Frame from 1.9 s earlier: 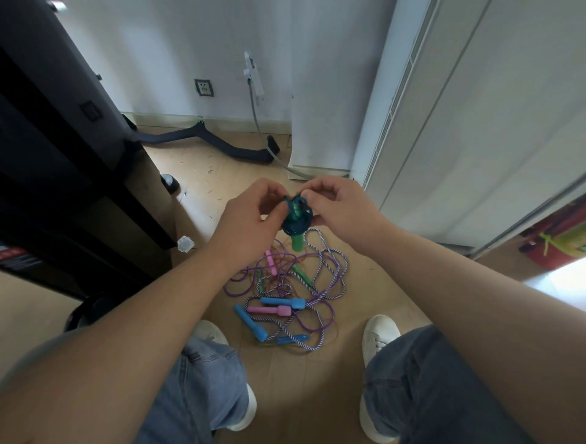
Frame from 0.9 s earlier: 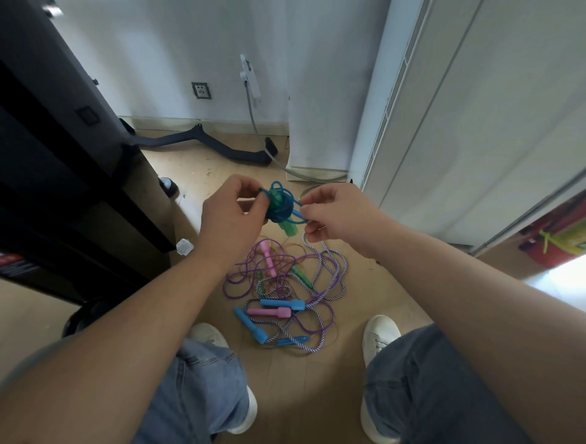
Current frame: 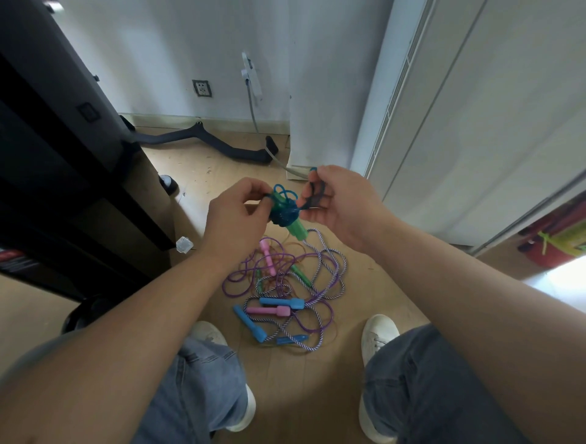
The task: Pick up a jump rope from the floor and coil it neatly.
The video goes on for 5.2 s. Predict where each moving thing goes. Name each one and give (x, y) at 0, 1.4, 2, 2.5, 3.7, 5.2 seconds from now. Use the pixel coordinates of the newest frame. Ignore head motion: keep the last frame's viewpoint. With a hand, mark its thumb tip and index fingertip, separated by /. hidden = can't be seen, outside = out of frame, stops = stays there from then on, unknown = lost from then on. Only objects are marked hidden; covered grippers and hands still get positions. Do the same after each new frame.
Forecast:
teal jump rope with green handles: (285, 211) (305, 225) (303, 221) (302, 222) (305, 241) (305, 238)
left hand: (267, 197)/(273, 192) (290, 214)/(302, 207) (284, 206)/(293, 202) (288, 206)/(297, 194) (290, 222)/(292, 231) (276, 231)/(275, 247)
right hand: (316, 173)/(310, 181) (304, 197)/(297, 191) (304, 193)/(297, 188) (308, 204)/(303, 199) (303, 218)/(300, 213) (289, 257)/(295, 240)

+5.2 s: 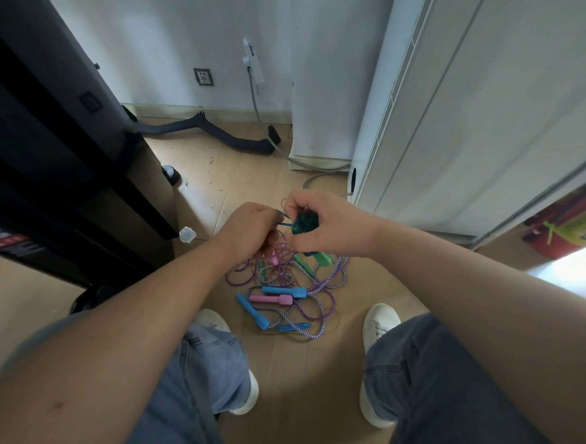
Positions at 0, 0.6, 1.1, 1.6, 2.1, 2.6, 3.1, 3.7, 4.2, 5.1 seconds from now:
teal jump rope with green handles: (306, 223) (314, 254) (306, 243) (299, 183) (275, 101) outside hidden outside outside outside
left hand: (277, 217)/(276, 233) (295, 226)/(298, 226) (292, 210)/(299, 204) (291, 148)/(302, 146) (267, 74)/(271, 62) outside unknown
right hand: (290, 242)/(296, 224) (296, 234)/(297, 226) (301, 210)/(303, 209) (305, 157)/(304, 156) (271, 70)/(271, 68) outside unknown

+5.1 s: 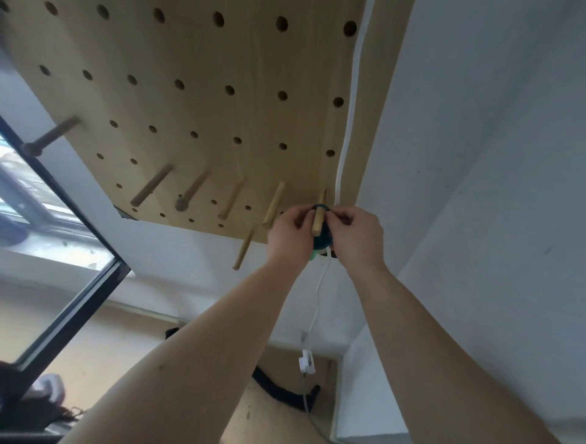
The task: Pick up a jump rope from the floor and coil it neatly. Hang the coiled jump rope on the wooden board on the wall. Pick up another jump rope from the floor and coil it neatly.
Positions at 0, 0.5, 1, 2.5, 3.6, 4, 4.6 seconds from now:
left hand: (312, 210)/(319, 207) (289, 272)/(292, 253) outside outside outside outside outside
right hand: (330, 211)/(325, 208) (334, 250)/(334, 240) outside outside outside outside outside

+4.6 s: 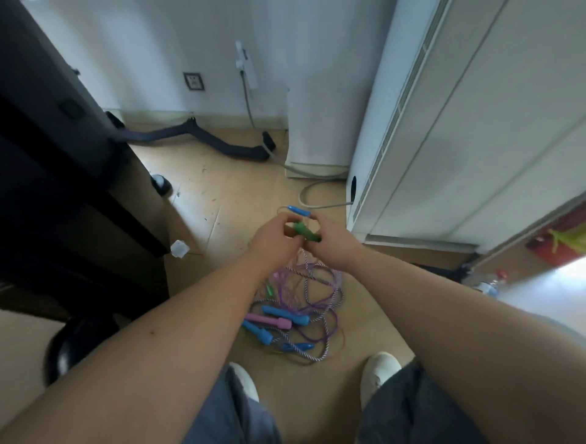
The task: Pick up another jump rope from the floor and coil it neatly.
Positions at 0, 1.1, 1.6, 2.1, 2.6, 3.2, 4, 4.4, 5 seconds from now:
yellow jump rope with blue handles: (299, 211) (315, 203) (301, 207) (293, 208) (318, 193) (285, 236) (304, 188) (305, 209) (290, 246)
orange jump rope with green handles: (307, 233) (379, 164) (351, 217) (364, 346) stops
purple jump rope with pink handles: (286, 298) (299, 347) (281, 320) stops
striped jump rope with light blue handles: (307, 318) (324, 333) (320, 337) stops
left hand: (300, 237)/(302, 219) (376, 305)/(368, 273) (288, 235)/(302, 235) (300, 180)/(322, 164) (330, 216)/(346, 245) (287, 199)/(297, 224) (319, 232)/(321, 247) (285, 250)/(281, 260) (271, 207)/(283, 205)
right hand: (298, 239)/(308, 213) (318, 166)/(316, 178) (331, 237)/(340, 208) (287, 254)/(285, 209) (322, 163)/(310, 181) (283, 260)/(282, 242) (296, 155)/(291, 177) (300, 204)/(318, 199) (273, 282)/(273, 251)

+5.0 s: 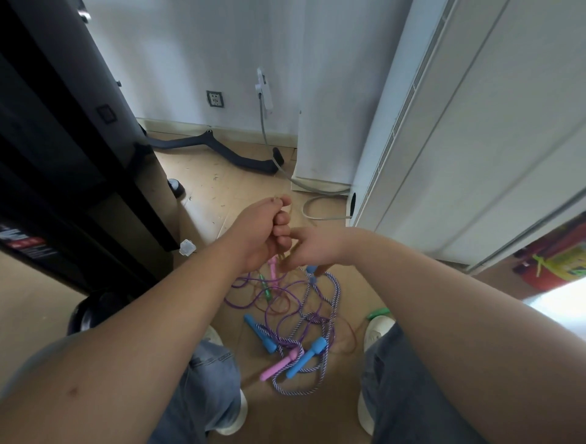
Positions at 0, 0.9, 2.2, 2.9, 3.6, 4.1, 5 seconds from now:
yellow jump rope with blue handles: (291, 252) (290, 283) (294, 223) (284, 211) (280, 214) (285, 213) (264, 202)
left hand: (280, 204)/(290, 202) (302, 231)/(312, 239) (246, 190)/(262, 206) (254, 165)/(254, 197) (245, 166)/(249, 191) (262, 173)/(253, 208) (262, 221)/(264, 220)
right hand: (277, 268)/(278, 244) (301, 182)/(298, 205) (285, 218)/(279, 223) (279, 205)/(268, 221) (274, 214)/(264, 224) (284, 219)/(277, 227) (266, 209)/(280, 220)

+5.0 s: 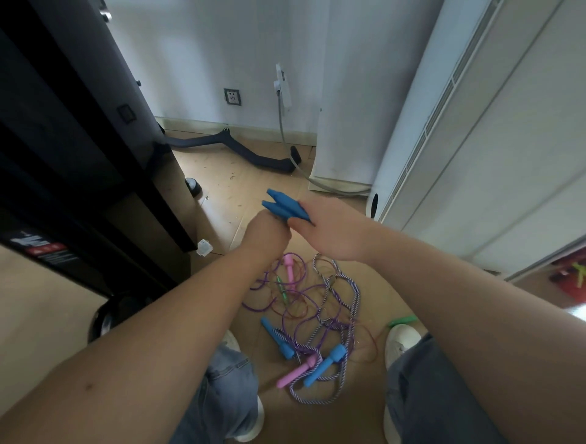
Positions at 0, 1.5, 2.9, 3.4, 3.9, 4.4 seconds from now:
yellow jump rope with blue handles: (287, 208) (317, 220) (277, 237) (322, 210) (273, 260) (334, 193)
left hand: (283, 227)/(286, 226) (319, 226)/(291, 239) (284, 198)/(276, 226) (324, 225)/(300, 244) (300, 210)/(267, 229) (305, 215)/(291, 244)
right hand: (290, 216)/(305, 228) (322, 226)/(326, 223) (283, 249)/(293, 256) (323, 217)/(337, 228) (286, 269)/(292, 265) (336, 202)/(346, 208)

